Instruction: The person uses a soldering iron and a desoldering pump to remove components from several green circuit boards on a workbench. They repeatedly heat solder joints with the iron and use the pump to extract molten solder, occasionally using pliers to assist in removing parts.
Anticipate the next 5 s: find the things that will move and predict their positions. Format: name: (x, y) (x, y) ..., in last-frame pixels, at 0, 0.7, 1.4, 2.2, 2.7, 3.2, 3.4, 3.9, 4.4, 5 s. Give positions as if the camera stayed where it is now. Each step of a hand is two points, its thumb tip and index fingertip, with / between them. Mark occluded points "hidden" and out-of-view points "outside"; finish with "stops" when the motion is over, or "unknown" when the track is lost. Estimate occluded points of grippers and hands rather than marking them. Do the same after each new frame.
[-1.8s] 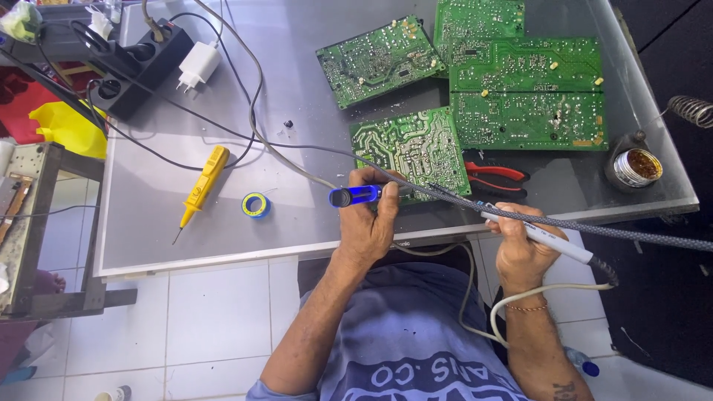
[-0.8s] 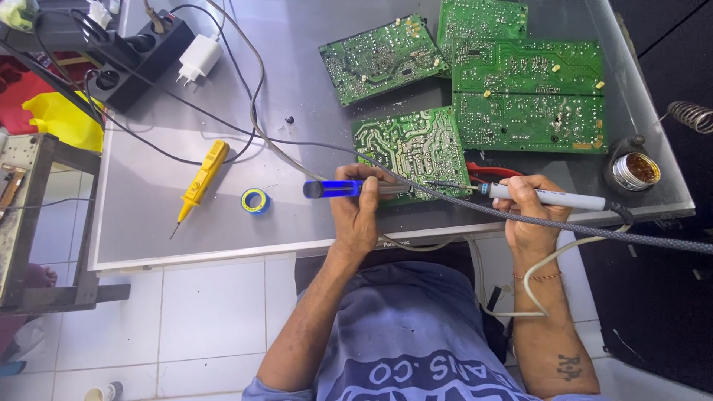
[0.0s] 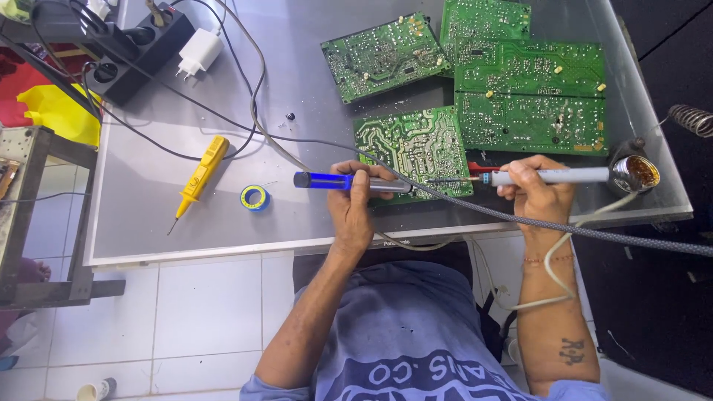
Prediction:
left hand: (359, 172)/(365, 168) (371, 171)/(372, 166) (364, 171)/(368, 165) (372, 165)/(375, 161) stops
right hand: (511, 167)/(510, 173) (509, 153)/(504, 158) (510, 154)/(504, 158) (514, 157)/(507, 160) (514, 157)/(508, 160) (514, 160)/(507, 163) stops

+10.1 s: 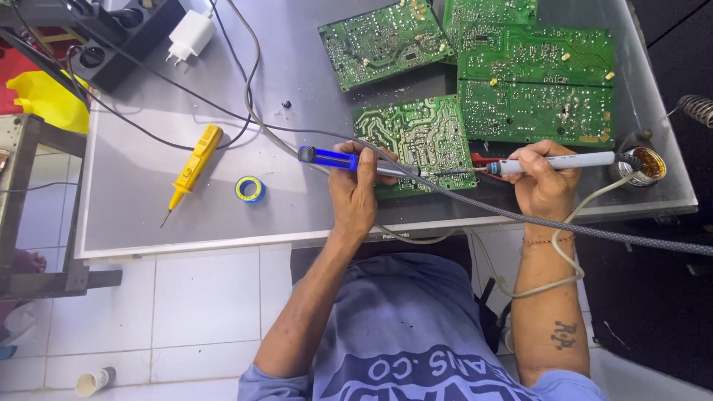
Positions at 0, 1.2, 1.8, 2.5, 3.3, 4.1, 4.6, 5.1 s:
blue and silver desoldering pump: (359, 163) (356, 164) (358, 164) (358, 164) (359, 162) (329, 185) (333, 211) (358, 185)
left hand: (369, 150)/(372, 148) (366, 154)/(369, 151) (367, 153)/(371, 150) (368, 153)/(372, 150) (368, 152)/(372, 149) (326, 183)/(341, 168) (321, 204)/(350, 229) (360, 182)/(373, 152)

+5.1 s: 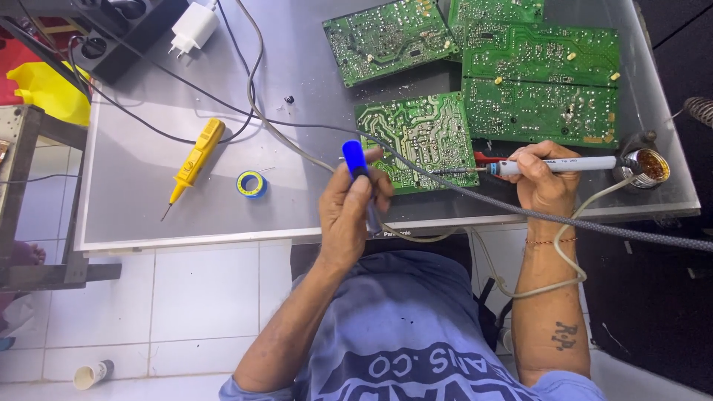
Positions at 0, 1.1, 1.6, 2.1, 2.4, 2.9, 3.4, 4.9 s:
blue and silver desoldering pump: (362, 182) (372, 148) (373, 149) stops
soldering iron with light grey handle: (522, 167) (522, 167) (523, 168) (524, 169) (521, 168) (520, 173) (521, 163) (521, 213)
left hand: (364, 178)/(377, 148) (385, 146)/(365, 120) (384, 146)/(366, 122) (386, 147)/(366, 121) (385, 148)/(367, 122) (388, 150)/(368, 125) stops
right hand: (519, 156)/(518, 160) (519, 154)/(519, 159) (517, 155)/(518, 161) (518, 156)/(519, 160) (515, 156)/(515, 160) (515, 159)/(514, 166) (513, 150)/(515, 157) (504, 193)/(509, 204)

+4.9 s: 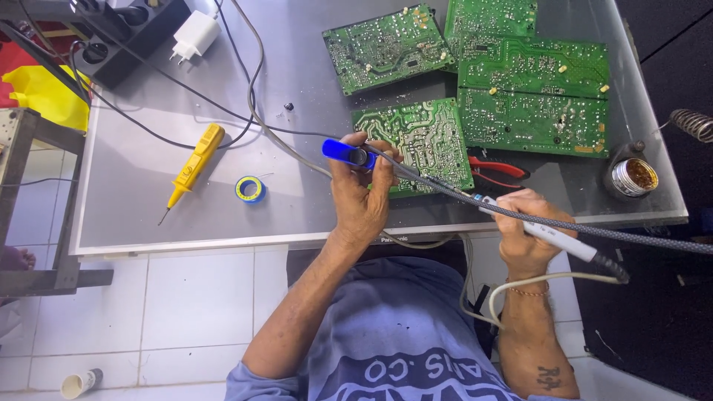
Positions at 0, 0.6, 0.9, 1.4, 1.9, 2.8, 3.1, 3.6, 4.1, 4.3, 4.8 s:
blue and silver desoldering pump: (371, 160) (371, 160) (372, 158) (374, 159) (374, 160) (353, 160) (364, 161) (369, 159) stops
soldering iron with light grey handle: (516, 219) (517, 217) (516, 212) (518, 210) (517, 206) (533, 203) (518, 206) (518, 211) (518, 213) (518, 213) (513, 219)
left hand: (386, 159)/(365, 135) (388, 159)/(367, 133) (387, 158)/(366, 132) (389, 158)/(368, 134) (389, 159)/(368, 135) (360, 154)/(338, 131) (375, 158)/(352, 134) (380, 158)/(359, 133) stops
right hand: (499, 200)/(503, 210) (504, 198)/(507, 207) (505, 195)/(509, 200) (507, 193)/(508, 198) (509, 190)/(511, 197) (533, 192)/(530, 196) (517, 190)/(518, 197) (507, 193)/(509, 200) (505, 195)/(508, 202) (506, 195)/(508, 202) (502, 200)/(504, 204)

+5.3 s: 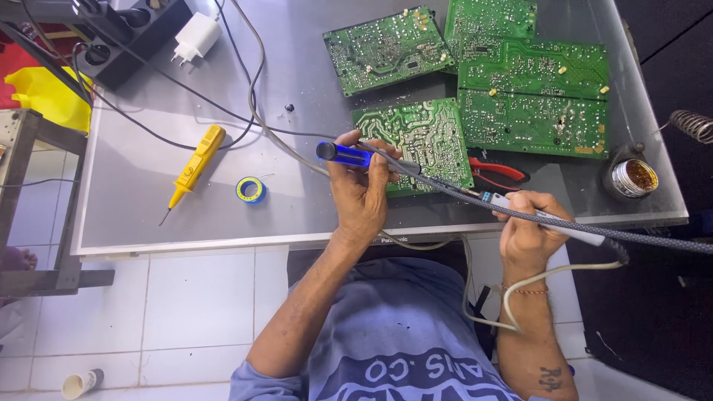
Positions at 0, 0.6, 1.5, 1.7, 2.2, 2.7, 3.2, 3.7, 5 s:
left hand: (381, 158)/(360, 132) (379, 159)/(357, 135) (369, 167)/(347, 146) (374, 163)/(352, 141) (379, 161)/(357, 139) (377, 161)/(354, 139) stops

